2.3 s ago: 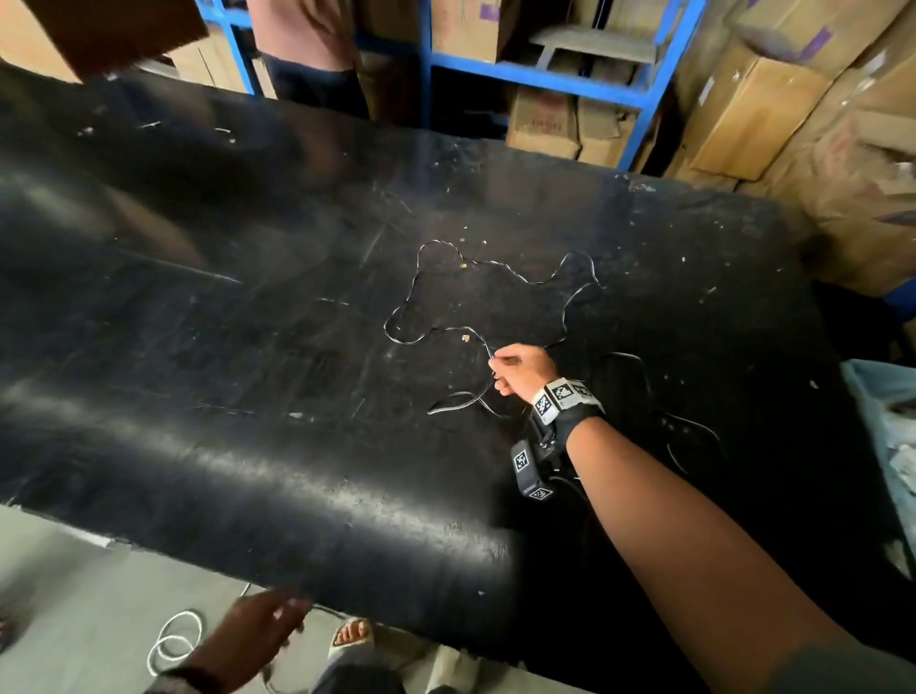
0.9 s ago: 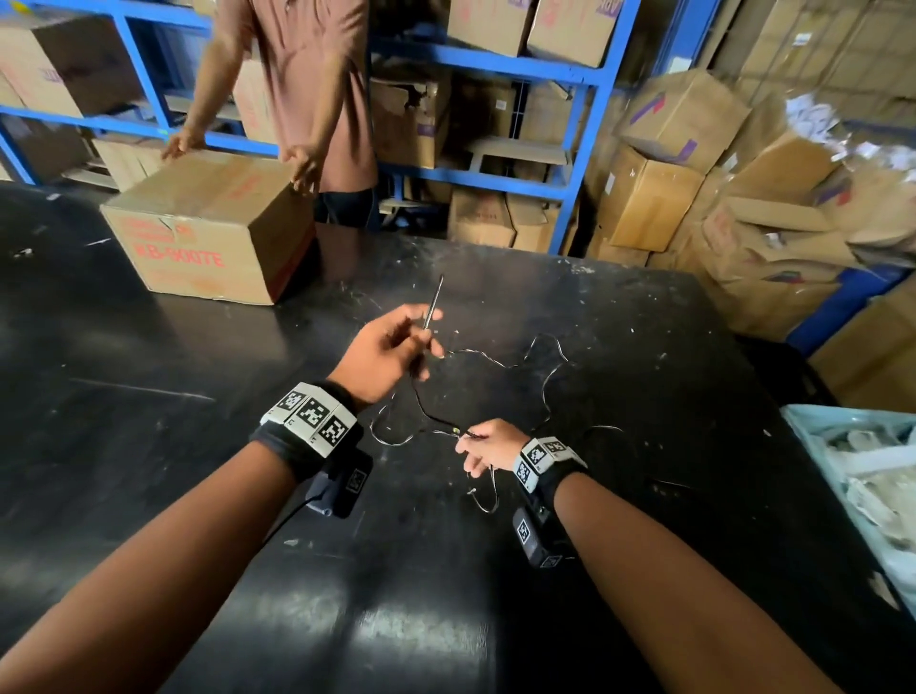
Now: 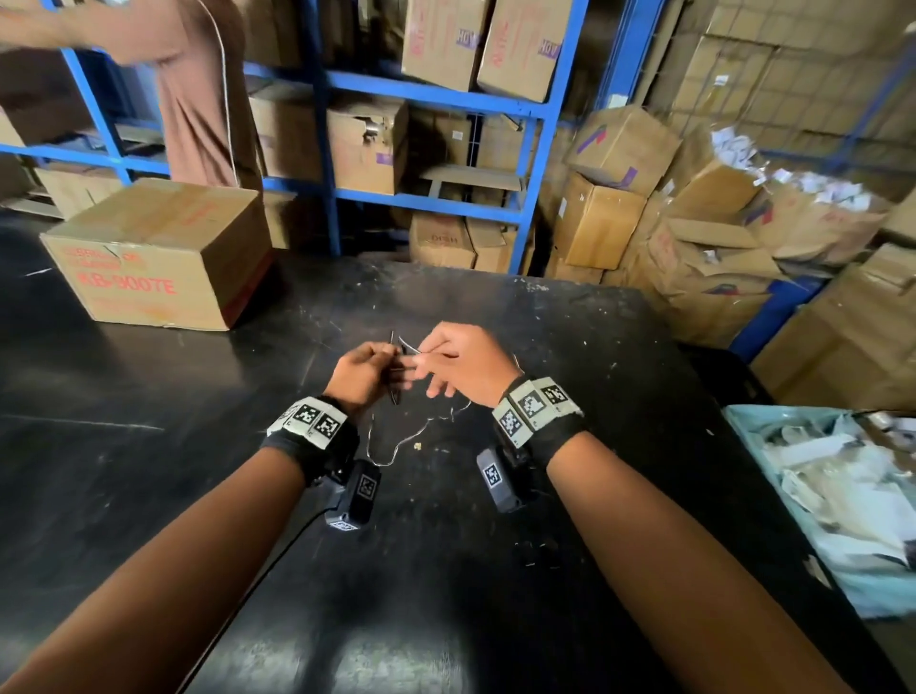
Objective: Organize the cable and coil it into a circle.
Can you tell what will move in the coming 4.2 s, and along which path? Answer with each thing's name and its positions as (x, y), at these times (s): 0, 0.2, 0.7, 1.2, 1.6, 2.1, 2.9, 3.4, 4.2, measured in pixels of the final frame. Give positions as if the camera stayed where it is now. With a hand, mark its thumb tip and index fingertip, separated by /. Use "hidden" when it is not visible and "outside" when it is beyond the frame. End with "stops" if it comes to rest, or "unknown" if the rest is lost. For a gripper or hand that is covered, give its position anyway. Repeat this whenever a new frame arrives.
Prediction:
thin black cable: (408, 393) (409, 376) (412, 387) (413, 401) (405, 382) (396, 399) (391, 389) (387, 359) (376, 355)
left hand: (390, 348)/(398, 353) (399, 336)/(419, 340) (380, 321)/(400, 329) (364, 346)/(372, 364) (390, 371)/(397, 387) (362, 352)/(374, 358) (350, 332)/(361, 338) (363, 294)/(379, 305) (311, 272)/(321, 293)
right hand: (421, 356)/(424, 358) (419, 395)/(421, 395) (440, 403)/(457, 431) (470, 369)/(488, 390) (416, 329)/(409, 333) (437, 353)/(435, 366) (399, 352)/(390, 353) (395, 381)/(407, 404) (465, 368)/(471, 389)

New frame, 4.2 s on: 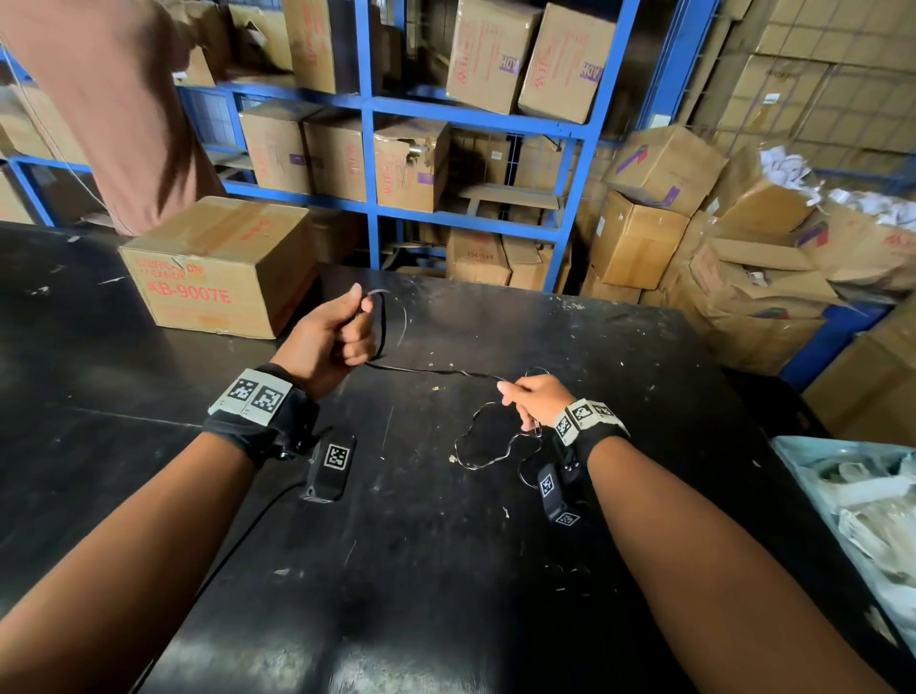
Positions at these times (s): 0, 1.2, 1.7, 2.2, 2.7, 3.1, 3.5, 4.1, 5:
thin black cable: (415, 368) (406, 330) (414, 367) (392, 332) (401, 308) (414, 362) (386, 329) (409, 328) (392, 311)
left hand: (360, 288)/(369, 307) (383, 297)/(396, 306) (409, 343)/(417, 364) (378, 316)/(403, 313) (382, 282)/(396, 289) (412, 344)/(427, 369) (372, 306)/(401, 310) (398, 293)/(415, 318) (378, 287)/(405, 294)
right hand: (500, 384)/(506, 405) (429, 385)/(425, 405) (477, 344)/(499, 360) (417, 353)/(419, 363) (437, 385)/(436, 407) (463, 314)/(470, 335) (408, 353)/(418, 355) (461, 372)/(470, 392) (420, 359)/(418, 380)

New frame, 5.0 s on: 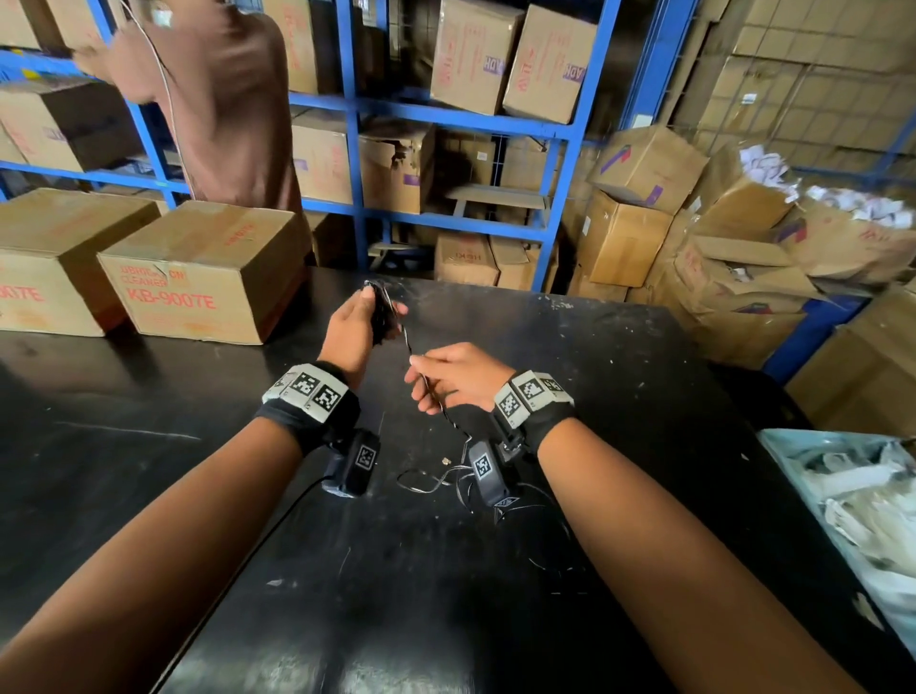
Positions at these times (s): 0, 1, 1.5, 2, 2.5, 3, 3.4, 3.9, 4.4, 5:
thin black cable: (382, 315) (411, 366) (377, 322) (383, 298) (404, 368) (374, 333) (380, 306) (387, 324) (384, 316) (416, 377)
left hand: (367, 291)/(395, 297) (409, 345)/(432, 368) (365, 302)/(393, 305) (356, 279)/(382, 278) (403, 353)/(403, 377) (360, 307)/(396, 324) (379, 285)/(369, 305) (380, 304)/(389, 324) (363, 283)/(386, 306) (413, 336)/(440, 391)
right hand: (411, 363)/(410, 384) (459, 299)/(467, 324) (406, 346)/(401, 366) (426, 380)/(430, 402) (451, 321)/(462, 340) (395, 355)/(399, 369) (410, 376)/(414, 399) (413, 383)/(418, 405) (415, 388)/(421, 413) (467, 312)/(471, 317)

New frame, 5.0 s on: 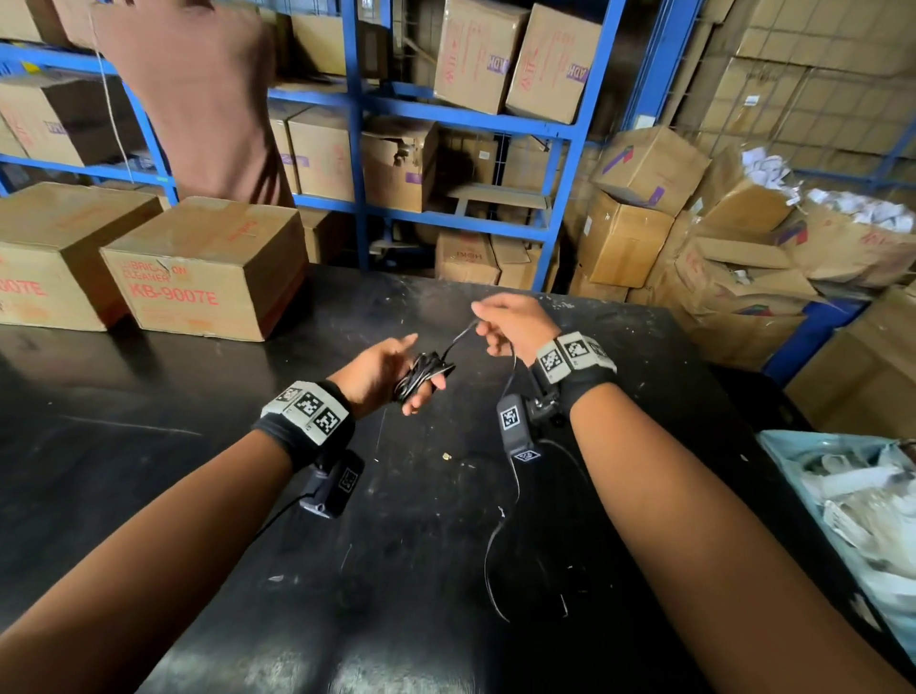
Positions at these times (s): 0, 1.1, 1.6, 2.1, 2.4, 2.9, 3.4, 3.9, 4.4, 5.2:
thin black cable: (421, 375) (416, 356) (394, 353) (394, 326) (407, 350) (398, 348) (382, 327) (400, 340) (396, 366) (400, 378)
left hand: (419, 333)/(444, 389) (402, 323)/(421, 351) (391, 332)/(406, 356) (374, 301)/(409, 310) (394, 315)/(415, 343) (392, 326)/(415, 345) (371, 298)/(402, 306) (390, 311)/(394, 326) (387, 337)/(389, 351) (393, 353)/(392, 367)
right hand: (472, 311)/(475, 316) (451, 344)/(471, 361) (417, 353)/(419, 349) (410, 375)/(417, 405) (449, 359)/(470, 372) (435, 318)/(432, 311) (395, 364)/(406, 375) (432, 375)/(453, 392) (439, 362)/(453, 353) (437, 317)/(431, 319)

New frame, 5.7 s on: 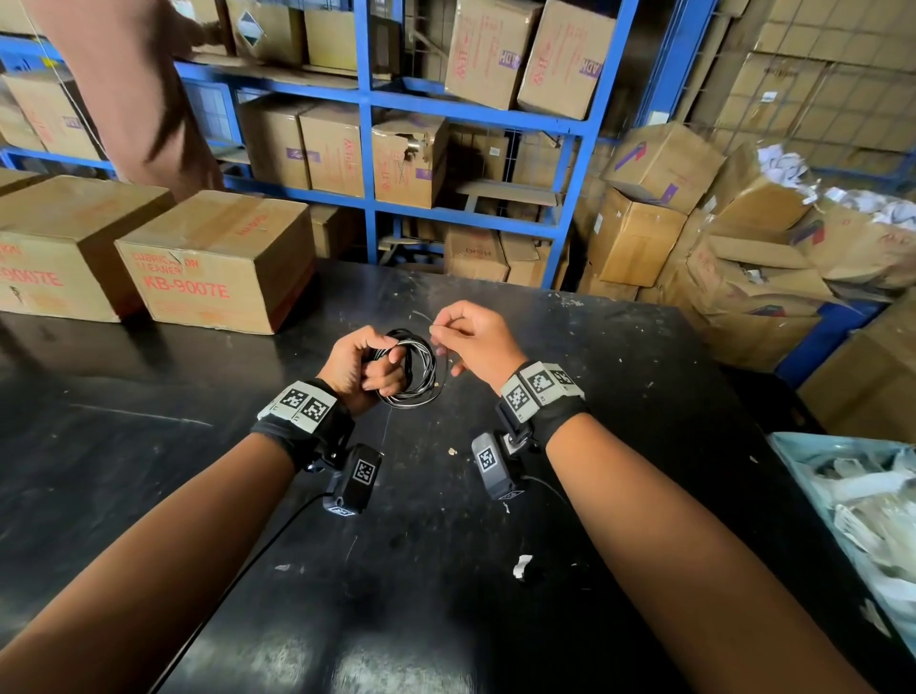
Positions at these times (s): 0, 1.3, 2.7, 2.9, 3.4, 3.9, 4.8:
thin black cable: (409, 369) (401, 364) (418, 357) (424, 354) (431, 358) (429, 371) (420, 373)
left hand: (400, 341)/(398, 357) (386, 337)/(382, 354) (401, 331)/(410, 352) (409, 333)/(410, 336) (417, 350)/(416, 319) (421, 359)/(424, 333) (413, 356)/(415, 334)
right hand: (437, 330)/(437, 328) (411, 356)/(408, 327) (427, 339)/(423, 320) (433, 341)/(430, 322) (442, 345)/(442, 327) (466, 349)/(450, 323) (444, 349)/(439, 350)

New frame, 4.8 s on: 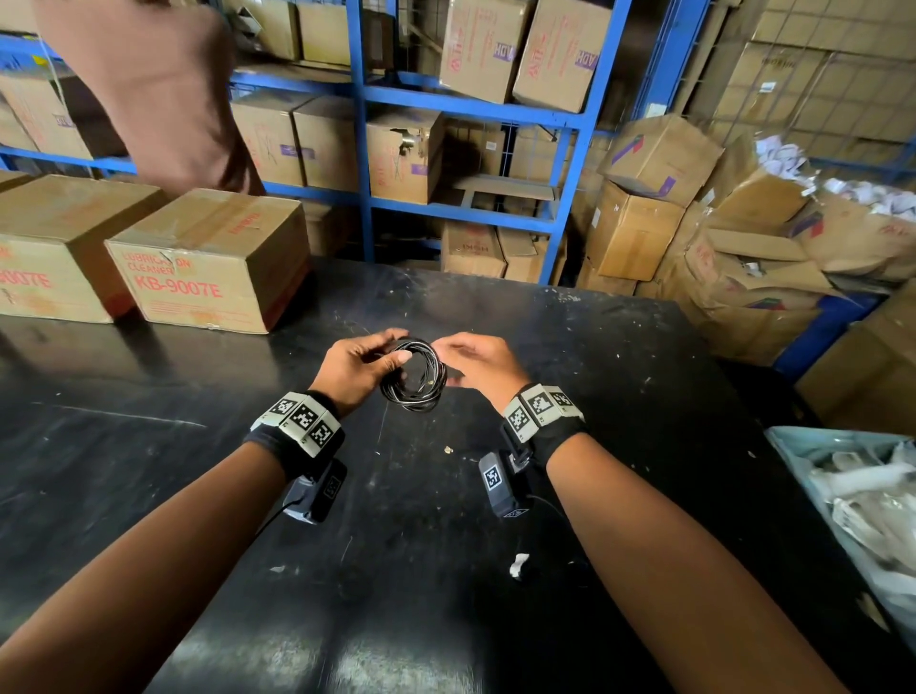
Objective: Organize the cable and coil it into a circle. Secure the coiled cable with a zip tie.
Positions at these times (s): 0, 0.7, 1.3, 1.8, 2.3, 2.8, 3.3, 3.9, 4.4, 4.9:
thin black cable: (412, 373) (429, 370) (435, 374) (478, 395) (531, 460) (526, 493) (523, 508) (485, 430) (456, 378) (449, 372)
short black cable tie: hidden hidden hidden hidden hidden (580, 569) (573, 569) (524, 414) (481, 359) (461, 353)
left hand: (405, 356)/(407, 334) (416, 354)/(419, 333) (422, 354)/(425, 340) (465, 380)/(468, 368) (519, 444)/(516, 431) (517, 476)/(515, 462) (513, 489)/(512, 476) (472, 410)/(471, 400) (445, 359)/(444, 347) (434, 355)/(434, 343)
right hand: (436, 349)/(431, 350) (444, 341)/(446, 347) (446, 358)/(441, 343) (491, 380)/(487, 366) (571, 428)/(557, 439) (569, 566)/(586, 577) (571, 586)/(583, 590) (522, 424)/(538, 432) (480, 378)/(488, 385) (453, 375)/(462, 376)

